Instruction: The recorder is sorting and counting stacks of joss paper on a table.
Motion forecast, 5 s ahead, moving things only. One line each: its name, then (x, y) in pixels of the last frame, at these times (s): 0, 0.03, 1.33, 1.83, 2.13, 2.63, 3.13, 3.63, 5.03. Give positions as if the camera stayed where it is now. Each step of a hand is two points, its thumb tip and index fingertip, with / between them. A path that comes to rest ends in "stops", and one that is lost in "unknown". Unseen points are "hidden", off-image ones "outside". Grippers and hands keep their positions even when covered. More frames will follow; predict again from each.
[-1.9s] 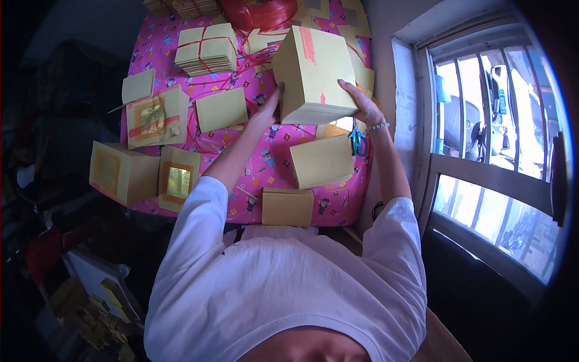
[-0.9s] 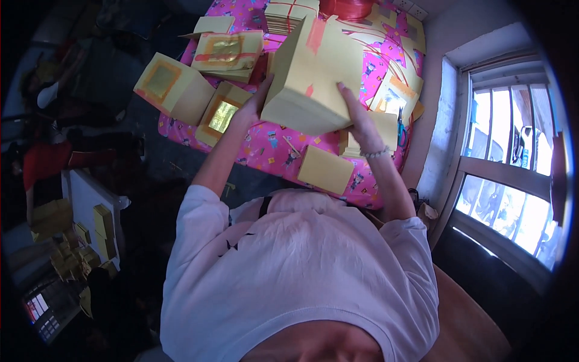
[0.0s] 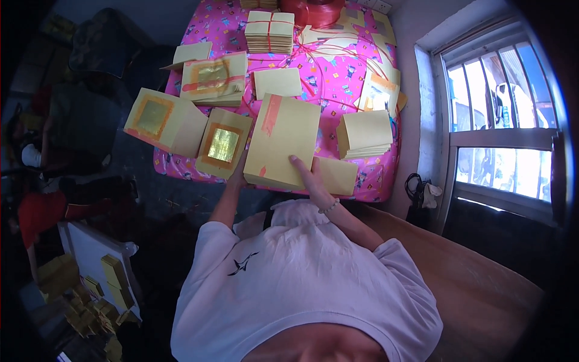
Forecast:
tall stack of yellow joss paper with red stripe: (282, 142) (282, 142) (272, 145) (275, 142) (275, 144) (275, 147) (289, 149) (285, 150) (273, 154)
left hand: (259, 163)/(260, 149) (259, 165)/(259, 149) (233, 159)/(222, 149) (239, 176)/(247, 170) (223, 155)/(235, 154) (246, 123)/(259, 129) (249, 127)/(265, 139) (254, 126)/(268, 133) (230, 182)/(239, 182)
right hand: (294, 157)/(303, 157) (293, 157)/(303, 156) (306, 118)/(319, 102) (286, 108)/(291, 92) (310, 112)/(314, 108) (305, 141)/(294, 139) (321, 139)/(304, 141) (313, 139)/(305, 143) (249, 136)/(245, 137)

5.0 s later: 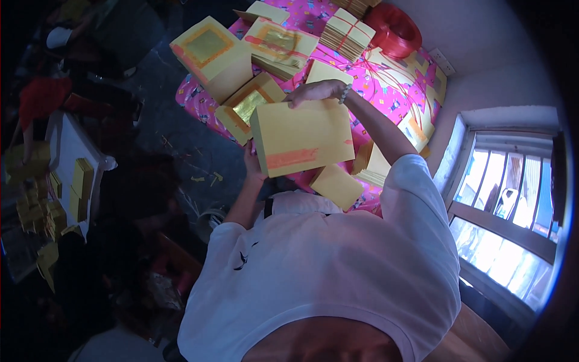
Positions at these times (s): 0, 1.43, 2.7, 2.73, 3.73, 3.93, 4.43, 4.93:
tall stack of yellow joss paper with red stripe: (301, 138) (296, 143) (318, 131) stops
folded batch of yellow joss paper: hidden hidden hidden hidden (318, 128) (318, 129) (319, 129) (329, 117)
left hand: (244, 143)/(254, 146) (272, 148)/(291, 151) (298, 173)/(305, 158) (298, 173)/(305, 157) (304, 161)/(299, 156) (304, 162)/(299, 156) (303, 161)/(301, 157) (317, 121)/(319, 93)
right hand: (292, 109)/(283, 109) (329, 133)/(336, 131) (317, 182)/(324, 169) (317, 181)/(324, 170) (324, 172)/(328, 169) (323, 174)/(328, 170) (327, 168)/(333, 166) (351, 125)/(355, 126)

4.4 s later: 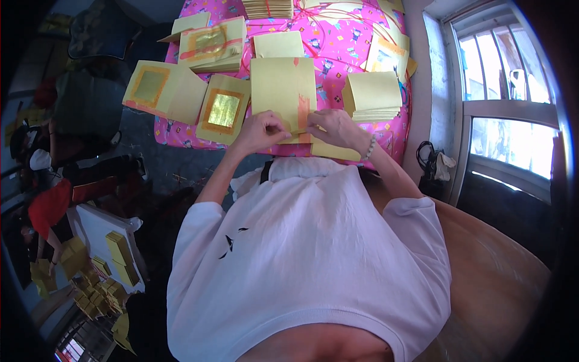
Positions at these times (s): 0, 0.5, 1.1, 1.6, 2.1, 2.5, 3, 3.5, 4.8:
folded batch of yellow joss paper: (283, 98) (282, 83) (282, 76) (283, 80) stops
left hand: (285, 136)/(281, 133) (271, 93)/(255, 68) (297, 102)/(289, 75) (297, 107)/(290, 79) (298, 108)/(290, 81) (298, 107)/(291, 81) (299, 108)/(297, 82) (299, 109)/(297, 83) (298, 115)/(291, 85)
right hand: (311, 131)/(317, 126) (310, 77)/(316, 76) (302, 58)/(305, 55) (286, 65)/(283, 61) (287, 65)/(283, 61) (286, 65)/(281, 61) (285, 66)/(279, 62) (285, 67)/(279, 63) (302, 100)/(314, 95)

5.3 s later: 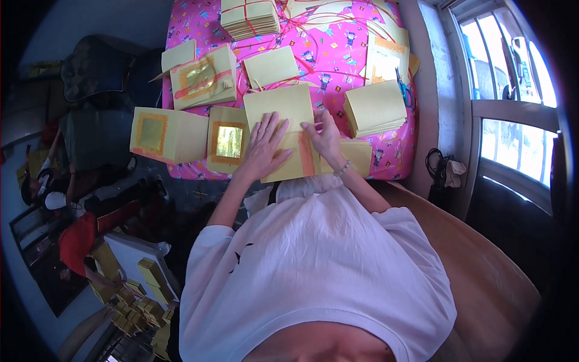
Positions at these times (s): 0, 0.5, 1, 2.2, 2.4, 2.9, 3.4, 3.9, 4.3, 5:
folded batch of yellow joss paper: (279, 110) (278, 108) (278, 106) (343, 148) (355, 159) (341, 157) (341, 156) (342, 156) stops
left hand: (290, 150)/(283, 119) (278, 154)/(277, 126) (277, 132)/(277, 119) (327, 163)/(330, 165) (342, 177)/(343, 176) (334, 171)/(333, 171) (335, 170)/(333, 171) (330, 165)/(330, 179) (328, 171)/(319, 186) (292, 175)/(290, 163)
right hand: (305, 123)/(314, 115) (305, 121)/(313, 112) (304, 122)/(312, 110) (361, 154)/(368, 137) (370, 173)/(372, 164) (357, 167)/(364, 161) (356, 166)/(365, 162) (357, 165)/(367, 160) (358, 162)/(370, 154) (316, 172)/(316, 159)

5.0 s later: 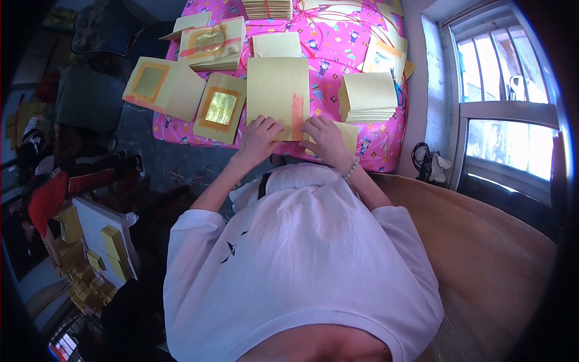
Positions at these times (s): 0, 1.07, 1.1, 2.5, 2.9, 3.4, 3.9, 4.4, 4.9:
yellow joss paper sheets with red stripe: hidden (277, 96) (277, 96) (278, 78) stops
left hand: (280, 143)/(280, 130) (282, 133)/(278, 131) (282, 133)/(278, 131) (291, 92)/(287, 66) (291, 91)/(285, 63) (291, 88)/(280, 61) (292, 89)/(280, 60) (290, 88)/(278, 61) (283, 87)/(275, 61)
right hand: (304, 143)/(306, 129) (305, 131)/(307, 128) (305, 131)/(307, 128) (288, 56)/(287, 53) (284, 59)/(281, 60) (282, 57)/(278, 59) (283, 59)/(279, 59) (281, 61)/(278, 59) (296, 88)/(295, 77)

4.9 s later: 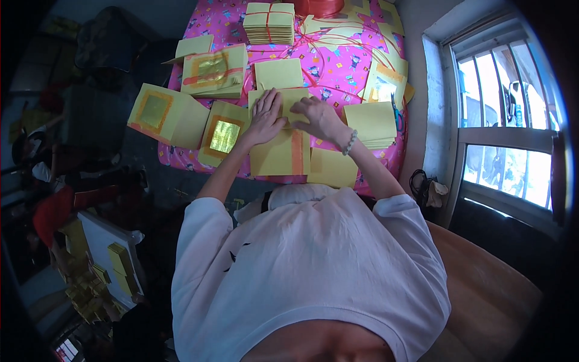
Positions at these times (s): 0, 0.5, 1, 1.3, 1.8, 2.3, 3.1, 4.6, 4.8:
yellow joss paper sheets with red stripe: (280, 109) (279, 104) (280, 102) (280, 82) (319, 80) (349, 61) (343, 67) stops
left hand: (285, 119)/(277, 93) (247, 108)/(243, 109) (258, 115)/(256, 115) (255, 108)/(255, 103) (278, 104)/(277, 76) (286, 175)/(275, 151) (233, 158)/(238, 159) (239, 159)/(239, 146) (250, 163)/(250, 153)
right hand: (298, 122)/(296, 111) (301, 123)/(300, 110) (296, 125)/(295, 108) (342, 90)/(334, 86) (343, 78)/(334, 81) (362, 62)/(361, 64) (357, 70)/(356, 73) stops

